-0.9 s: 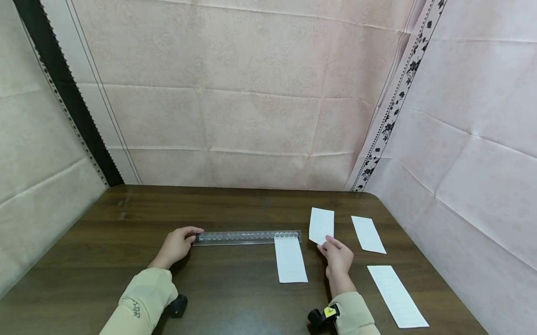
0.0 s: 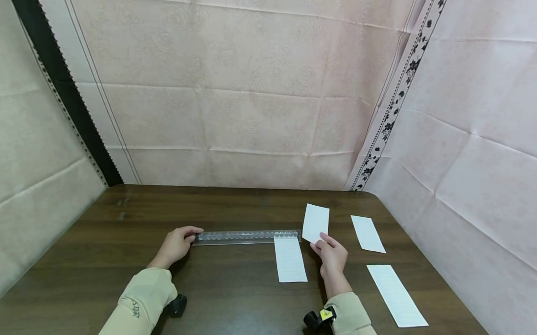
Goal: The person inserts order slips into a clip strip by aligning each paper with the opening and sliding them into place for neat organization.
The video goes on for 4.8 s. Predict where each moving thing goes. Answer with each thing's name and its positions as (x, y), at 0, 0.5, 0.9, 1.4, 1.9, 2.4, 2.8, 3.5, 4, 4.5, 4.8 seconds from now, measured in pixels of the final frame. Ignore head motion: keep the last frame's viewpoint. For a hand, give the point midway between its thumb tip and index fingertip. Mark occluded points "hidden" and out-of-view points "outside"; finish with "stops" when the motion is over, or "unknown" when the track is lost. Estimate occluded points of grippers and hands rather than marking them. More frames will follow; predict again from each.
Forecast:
white paper order slip: (315, 224) (311, 222) (307, 223) (303, 226) (296, 228) (287, 229) (281, 230) (270, 234) (265, 236) (259, 237) (255, 239)
right hand: (317, 239) (312, 237) (309, 238) (304, 239) (298, 242) (290, 243) (284, 245) (273, 249) (267, 251) (263, 252) (259, 254)

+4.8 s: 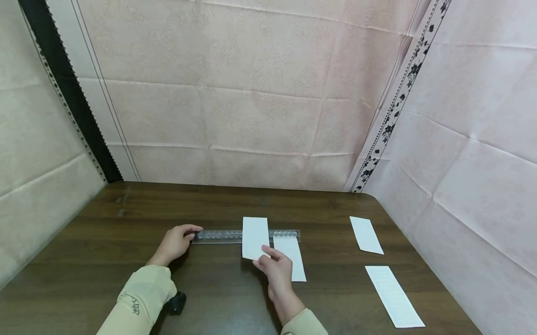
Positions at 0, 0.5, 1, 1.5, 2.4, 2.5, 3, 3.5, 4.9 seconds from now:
white paper order slip: (255, 238) (248, 241) (242, 243) (237, 245) (225, 250) (224, 251) (218, 255) (214, 257) (207, 259)
right hand: (258, 254) (251, 257) (245, 259) (240, 262) (229, 268) (228, 269) (223, 272) (218, 275) (210, 275)

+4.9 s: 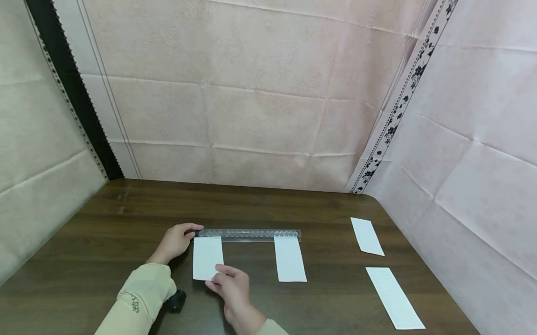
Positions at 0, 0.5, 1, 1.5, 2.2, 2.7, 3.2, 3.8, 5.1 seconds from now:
white paper order slip: (208, 258) (207, 256) (206, 255) (209, 255) (211, 255) (214, 255) (217, 255) (222, 255) (231, 255)
right hand: (211, 274) (208, 272) (210, 271) (210, 271) (213, 270) (218, 270) (220, 270) (225, 271) (235, 270)

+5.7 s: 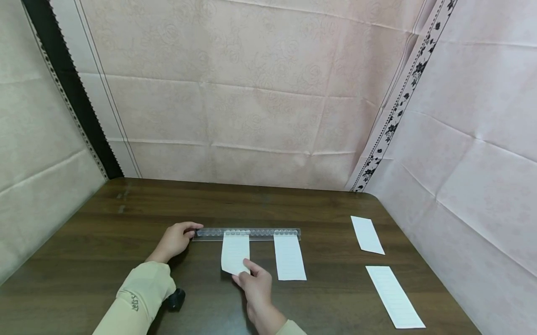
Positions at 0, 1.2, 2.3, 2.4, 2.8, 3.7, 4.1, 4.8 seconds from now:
white paper order slip: (236, 253) (245, 254) (253, 253) (254, 253) (256, 253) (259, 253) stops
right hand: (239, 269) (250, 270) (258, 269) (258, 269) (260, 269) (265, 269) stops

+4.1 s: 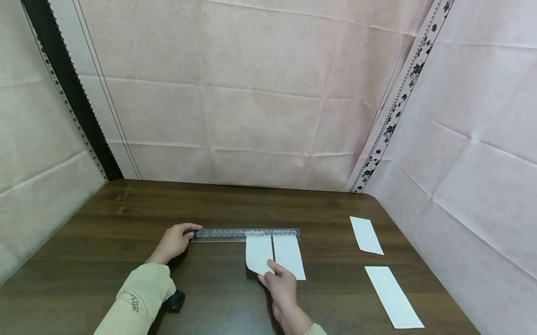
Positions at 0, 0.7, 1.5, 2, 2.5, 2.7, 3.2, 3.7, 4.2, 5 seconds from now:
right hand: (264, 270) (265, 270) (283, 265) (291, 265) (301, 265) (305, 266) (316, 266) (327, 266) (334, 267) (349, 268)

